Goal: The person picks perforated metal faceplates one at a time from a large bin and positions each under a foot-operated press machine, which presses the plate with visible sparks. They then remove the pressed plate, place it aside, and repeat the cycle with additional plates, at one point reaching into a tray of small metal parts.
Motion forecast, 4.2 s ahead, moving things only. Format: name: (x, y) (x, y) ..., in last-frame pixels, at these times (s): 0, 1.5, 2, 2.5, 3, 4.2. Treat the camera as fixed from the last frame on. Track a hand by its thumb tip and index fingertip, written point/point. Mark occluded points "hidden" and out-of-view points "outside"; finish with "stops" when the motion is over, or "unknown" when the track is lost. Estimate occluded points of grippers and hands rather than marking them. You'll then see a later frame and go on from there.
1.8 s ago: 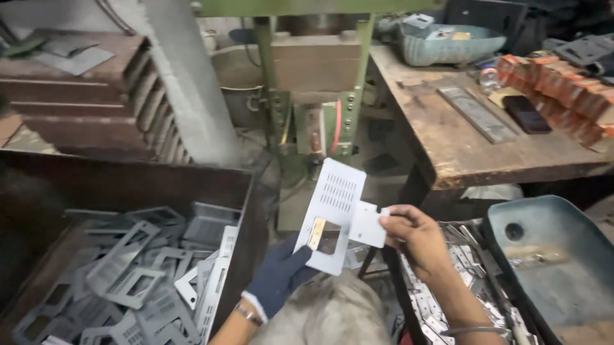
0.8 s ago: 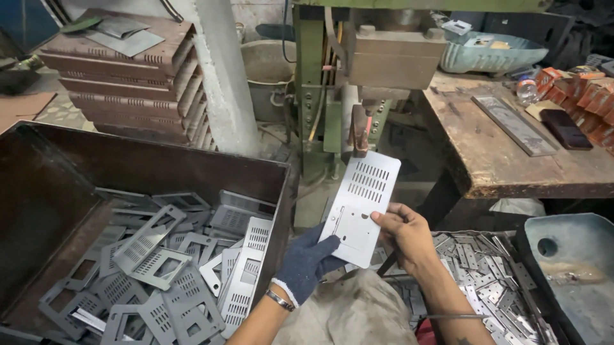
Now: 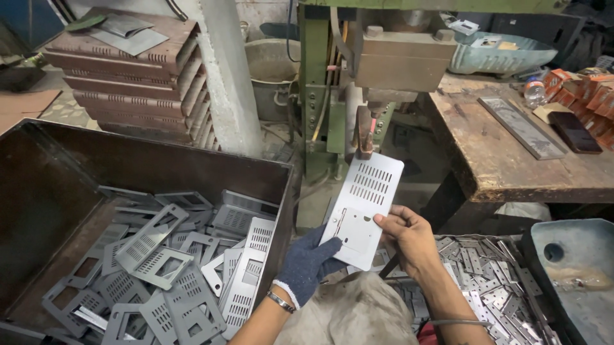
perforated metal faceplate: (362, 211) (375, 135) (376, 137) (378, 123) (377, 135) (377, 132)
small square metal cover plate: (356, 231) (377, 141) (379, 138) (380, 131) stops
left hand: (336, 241)/(340, 228) (358, 148)/(361, 141) (359, 145)/(360, 142) (359, 139)/(355, 136) (360, 140)/(355, 134) (357, 137)/(349, 131)
right hand: (378, 217)/(380, 210) (398, 124)/(396, 124) (399, 121)/(397, 120) (400, 117)/(400, 117) (402, 117)/(402, 116) (402, 111)/(404, 111)

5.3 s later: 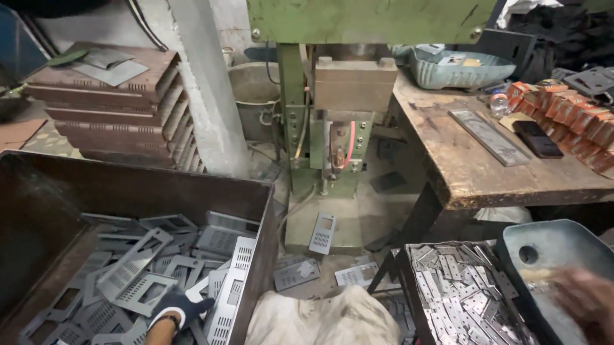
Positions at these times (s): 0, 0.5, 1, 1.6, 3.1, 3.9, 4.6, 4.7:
perforated metal faceplate: hidden hidden (197, 255) (235, 199) (311, 196) (313, 173) (317, 139) (316, 141)
small metal hinge: hidden hidden (466, 313) (414, 252) (340, 214) (342, 188) (342, 145) (341, 149)
left hand: (201, 288)/(165, 281) (220, 305)/(208, 298) (188, 283)/(180, 263) (252, 226)/(251, 213) (309, 223)/(314, 213) (309, 195)/(311, 184) (314, 150)/(313, 145) (315, 149)/(316, 145)
right hand: (553, 285)/(556, 275) (442, 325)/(459, 313) (473, 313)/(477, 313) (421, 258)/(418, 246) (365, 226)/(362, 223) (370, 200)/(367, 197) (368, 151)/(370, 154) (367, 151)/(369, 154)

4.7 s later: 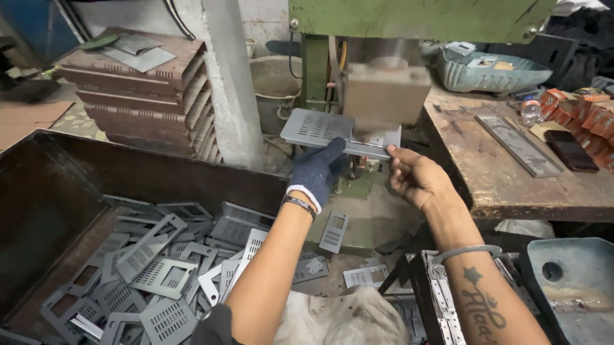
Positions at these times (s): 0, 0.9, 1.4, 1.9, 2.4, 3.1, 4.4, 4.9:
perforated metal faceplate: (341, 134) (351, 131) (350, 134) (337, 124) (326, 129) (341, 194) outside (597, 289)
small metal hinge: (366, 144) (376, 139) (376, 141) (361, 132) (353, 139) (346, 217) (563, 286) (559, 280)
left hand: (339, 142)/(339, 138) (328, 138)/(327, 138) (328, 135)/(329, 136) (313, 131)/(315, 135) (305, 131)/(310, 135) (313, 203)/(313, 190) unknown
right hand: (392, 147)/(394, 150) (405, 151)/(406, 153) (407, 151)/(405, 154) (393, 144)/(393, 148) (386, 144)/(378, 144) (462, 218)/(446, 218) outside (511, 299)/(516, 287)

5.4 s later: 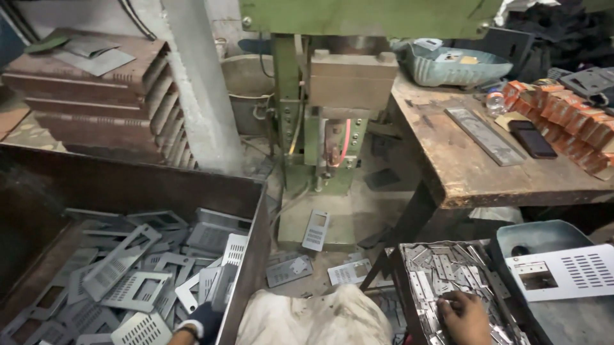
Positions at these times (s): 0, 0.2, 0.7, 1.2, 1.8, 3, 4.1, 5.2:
perforated metal faceplate: (223, 292) (226, 290) (148, 195) (240, 208) (309, 251) (305, 269) (305, 211) (299, 205)
small metal hinge: hidden hidden (482, 288) (462, 268) (355, 212) (334, 235) (336, 224) (332, 215)
left hand: (231, 330)/(215, 330) (227, 299)/(218, 296) (165, 216)/(172, 199) (254, 222)/(259, 204) (299, 235)/(312, 233) (303, 245)/(313, 243) (306, 232)/(312, 226) (299, 225)/(307, 222)
right hand: (440, 303)/(445, 297) (440, 287)/(446, 298) (474, 288)/(475, 288) (481, 275)/(484, 270) (365, 217)/(362, 213) (358, 243)/(347, 236) (363, 234)/(362, 234) (364, 225)/(360, 223)

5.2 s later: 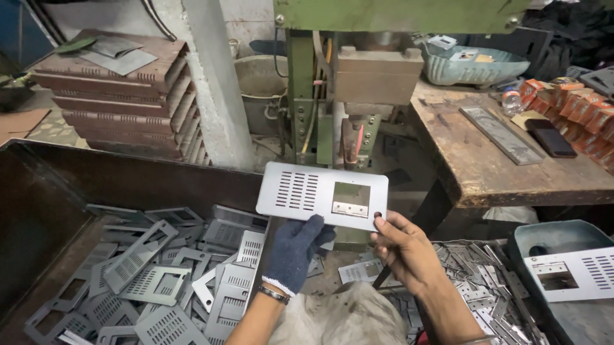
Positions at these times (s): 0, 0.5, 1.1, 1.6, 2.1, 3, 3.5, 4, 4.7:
perforated metal faceplate: (322, 196) (327, 167) (329, 126) (328, 130) (334, 131) (335, 129) (321, 128) (320, 128) (341, 241)
small metal hinge: (349, 209) (354, 180) (356, 134) (355, 135) (357, 136) (360, 137) (344, 134) (343, 137) (332, 259)
left hand: (317, 218)/(324, 215) (315, 185)/(316, 177) (325, 137)/(329, 134) (325, 138)/(328, 139) (299, 137)/(301, 138) (307, 135)/(308, 133) (293, 133)/(294, 134) (294, 129)/(297, 128) (320, 225)/(326, 219)
right hand: (381, 220)/(377, 218) (389, 185)/(389, 189) (388, 137)/(386, 138) (386, 138)/(383, 140) (388, 139)/(388, 143) (393, 140)/(394, 147) (376, 140)/(375, 141) (380, 141)/(376, 147) (499, 255)/(492, 253)

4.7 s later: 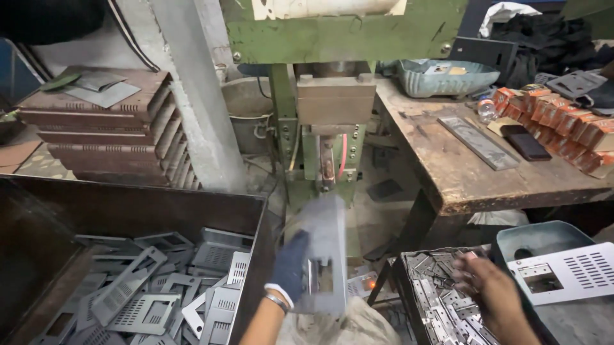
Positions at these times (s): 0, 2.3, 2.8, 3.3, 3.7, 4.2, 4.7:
perforated metal faceplate: (319, 257) (581, 273) (562, 273) stops
small metal hinge: (313, 276) (541, 279) (535, 275) stops
perforated metal faceplate: hidden hidden hidden (182, 286) (239, 294) (250, 280) (318, 256)
small metal hinge: hidden hidden hidden hidden hidden (421, 260) (332, 219)
right hand: (473, 257)/(467, 256) (571, 290)/(584, 289) (440, 295)/(453, 277) (442, 304)/(457, 305) (440, 306)/(452, 310) (431, 260)/(432, 251) (341, 230)/(335, 214)

